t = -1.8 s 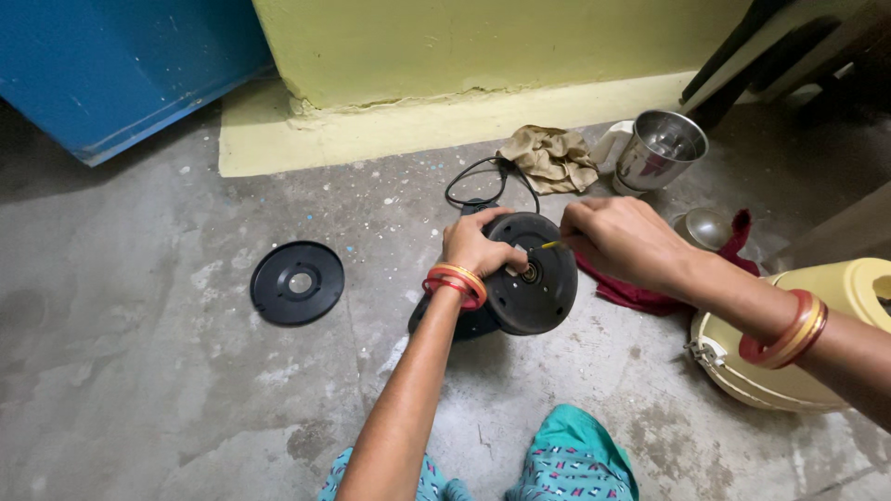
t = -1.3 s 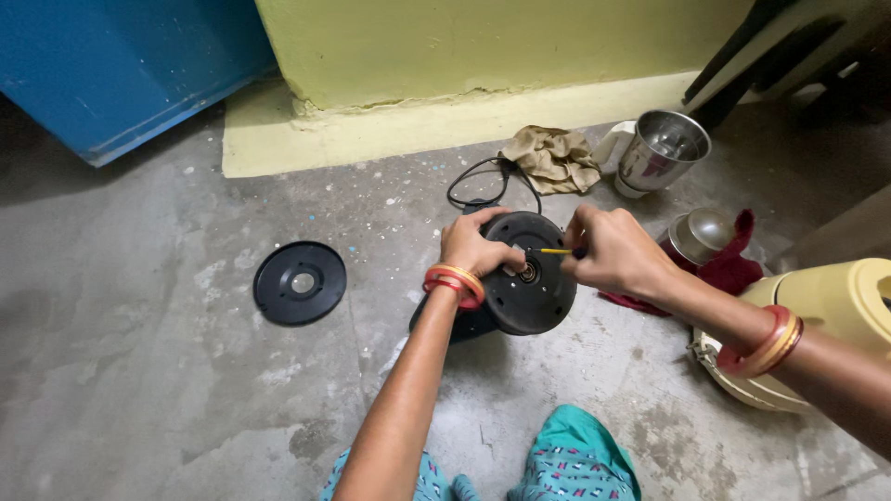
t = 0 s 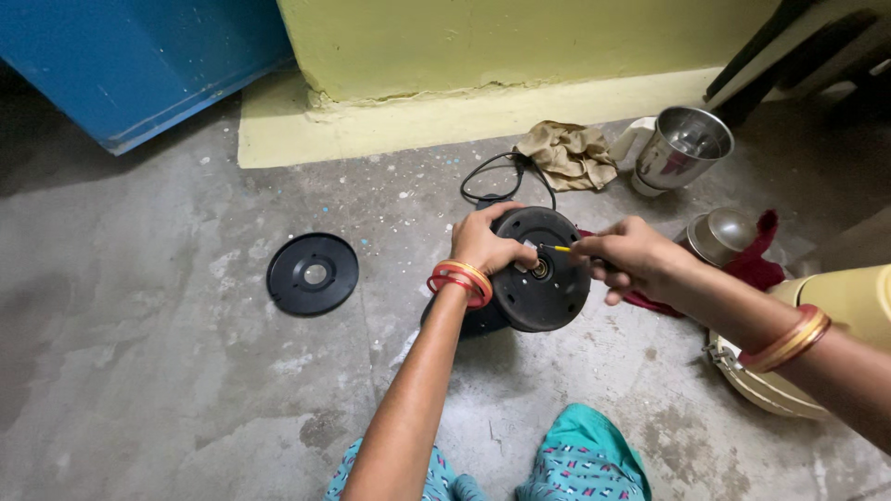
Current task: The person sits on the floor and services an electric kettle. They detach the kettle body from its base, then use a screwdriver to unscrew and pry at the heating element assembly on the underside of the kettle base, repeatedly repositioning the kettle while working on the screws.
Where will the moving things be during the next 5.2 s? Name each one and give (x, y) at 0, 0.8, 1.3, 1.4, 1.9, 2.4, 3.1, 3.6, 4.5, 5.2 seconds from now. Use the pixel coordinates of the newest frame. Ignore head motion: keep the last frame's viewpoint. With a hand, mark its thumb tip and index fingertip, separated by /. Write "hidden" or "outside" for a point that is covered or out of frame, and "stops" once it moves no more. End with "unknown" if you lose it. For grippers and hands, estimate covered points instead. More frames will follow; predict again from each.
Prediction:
yellow and purple screwdriver: (574, 252) (574, 254) (572, 253) (571, 257) (566, 258) (575, 259) (579, 255) (573, 265) (556, 258) (554, 256)
right hand: (574, 248)/(575, 263) (574, 250)/(576, 258) (598, 260)/(592, 252) (590, 271)/(592, 259) (566, 267)/(568, 262) (598, 277)/(594, 264) (585, 258)/(583, 256) (584, 266)/(573, 257) (588, 272)/(562, 261) (554, 252)/(548, 253)

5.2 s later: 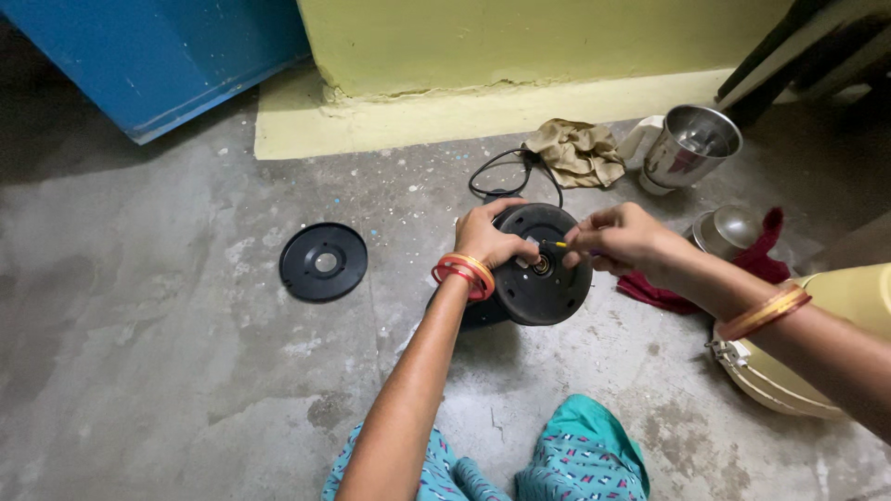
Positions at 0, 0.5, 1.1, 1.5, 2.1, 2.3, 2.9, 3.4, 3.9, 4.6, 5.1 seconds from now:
steel electric kettle with black bottom: (537, 266) (542, 272) (534, 274) (523, 273) (471, 288) (474, 296) (474, 239) (408, 274) (345, 227) (384, 280) (415, 306)
yellow and purple screwdriver: (565, 246) (570, 246) (585, 244) (605, 313) (557, 359) (554, 371) (543, 414) stops
left hand: (545, 252)/(533, 197) (544, 259)/(535, 206) (534, 263)/(525, 209) (524, 263)/(514, 207) (462, 278)/(457, 223) (465, 288)/(459, 229) (511, 341)/(544, 327) (401, 270)/(368, 210) (335, 216)/(292, 167) (370, 269)/(346, 223) (402, 295)/(378, 247)
right hand: (566, 240)/(561, 241) (593, 256)/(585, 250) (581, 240)/(564, 251) (592, 302)/(588, 310) (547, 328)/(543, 324) (571, 310)/(504, 322) (523, 267)/(495, 247) (470, 317)/(451, 308) (395, 342)/(388, 322) (435, 332)/(421, 300) (480, 295)/(478, 291)

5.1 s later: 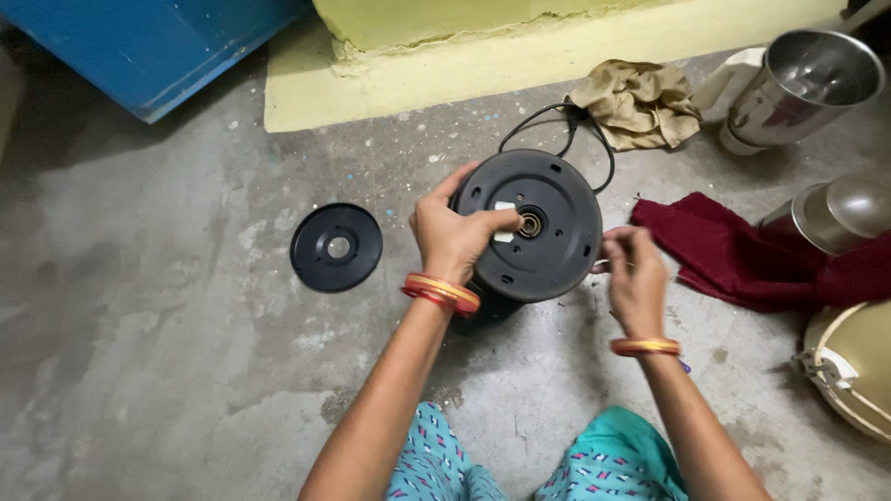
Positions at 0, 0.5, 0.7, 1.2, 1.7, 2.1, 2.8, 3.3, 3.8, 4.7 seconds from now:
steel electric kettle with black bottom: (525, 230) (546, 239) (548, 237) (550, 238) (537, 239) (521, 246) (538, 253) stops
yellow and purple screwdriver: (684, 366) (684, 366) (684, 366) (684, 366) (684, 366) (632, 346) (630, 274) (605, 265) stops
small metal screw: (600, 262) (598, 251) (582, 247) (577, 245) (557, 265) stops
left hand: (513, 217)/(482, 168) (539, 225)/(501, 169) (538, 225)/(502, 170) (540, 226)/(504, 169) (526, 228)/(490, 171) (510, 236)/(481, 178) (528, 239)/(498, 185) (532, 235)/(501, 180) stops
right hand: (601, 215)/(598, 211) (611, 253)/(612, 234) (598, 256)/(598, 245) (589, 253)/(589, 242) (633, 304)/(650, 295) (622, 340)/(632, 331) (658, 280)/(645, 263) (659, 282)/(621, 256) (652, 287)/(612, 256) (630, 269)/(634, 250)

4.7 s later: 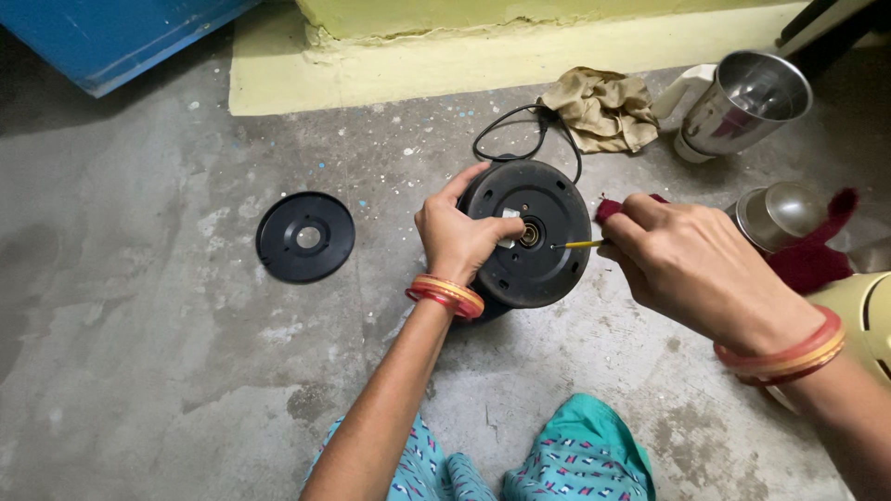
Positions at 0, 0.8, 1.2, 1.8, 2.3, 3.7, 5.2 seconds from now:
steel electric kettle with black bottom: (525, 235) (511, 228) (514, 230) (516, 234) (518, 239) (499, 249) (454, 248)
yellow and purple screwdriver: (594, 244) (582, 235) (574, 234) (580, 236) (578, 226) (587, 298) hidden
left hand: (517, 222)/(490, 168) (503, 216)/(473, 165) (504, 218)/(475, 166) (508, 221)/(480, 169) (511, 223)/(483, 171) (488, 238)/(462, 179) (429, 238)/(416, 192)
right hand: (611, 249)/(616, 231) (589, 253)/(614, 237) (582, 228)/(624, 218) (579, 226)/(629, 240) (589, 215)/(586, 211) (585, 294)/(598, 293) (538, 286)/(531, 273)

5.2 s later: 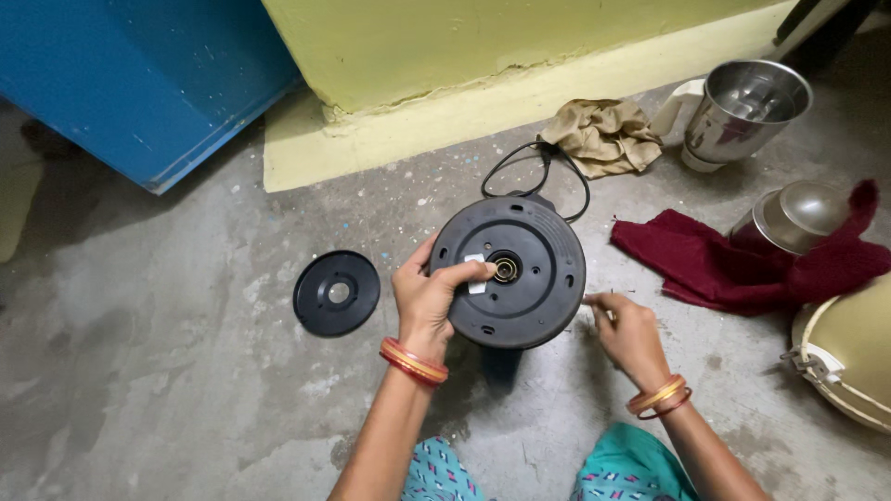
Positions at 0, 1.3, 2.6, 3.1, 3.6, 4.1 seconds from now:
steel electric kettle with black bottom: (507, 274) (519, 280) (496, 281) (502, 270) (492, 264) (496, 259)
left hand: (483, 267)/(466, 227) (525, 361)/(431, 248) (498, 358)/(445, 260) (477, 266)/(441, 240) (459, 255)/(431, 228) (494, 258)/(444, 236)
right hand: (591, 302)/(582, 291) (544, 289)/(580, 235) (515, 344)/(522, 238) (530, 254)/(543, 211) (520, 227)/(514, 213) (522, 226)/(519, 211)

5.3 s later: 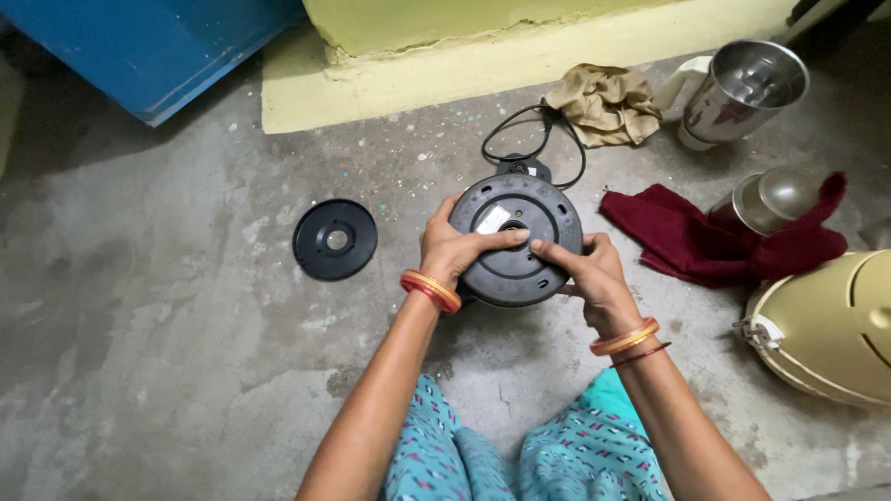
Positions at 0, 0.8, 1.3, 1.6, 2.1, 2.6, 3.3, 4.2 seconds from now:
steel electric kettle with black bottom: (515, 241) (530, 260) (546, 275) (549, 274) (549, 275) (548, 273) (556, 286) (548, 276)
yellow and purple screwdriver: hidden (623, 254) (579, 221) (573, 223) (561, 213) (556, 214) (574, 236) (570, 238)
left hand: (519, 239)/(479, 200) (534, 253)/(495, 210) (553, 270)/(509, 218) (555, 270)/(514, 218) (556, 269)/(516, 218) (553, 268)/(513, 217) (564, 282)/(524, 227) (559, 270)/(517, 216)
right hand: (520, 228)/(558, 231) (598, 246)/(604, 247) (613, 262)/(599, 236) (616, 257)/(603, 241) (613, 250)/(600, 232) (610, 254)/(597, 235) (610, 266)/(628, 262) (574, 248)/(569, 265)

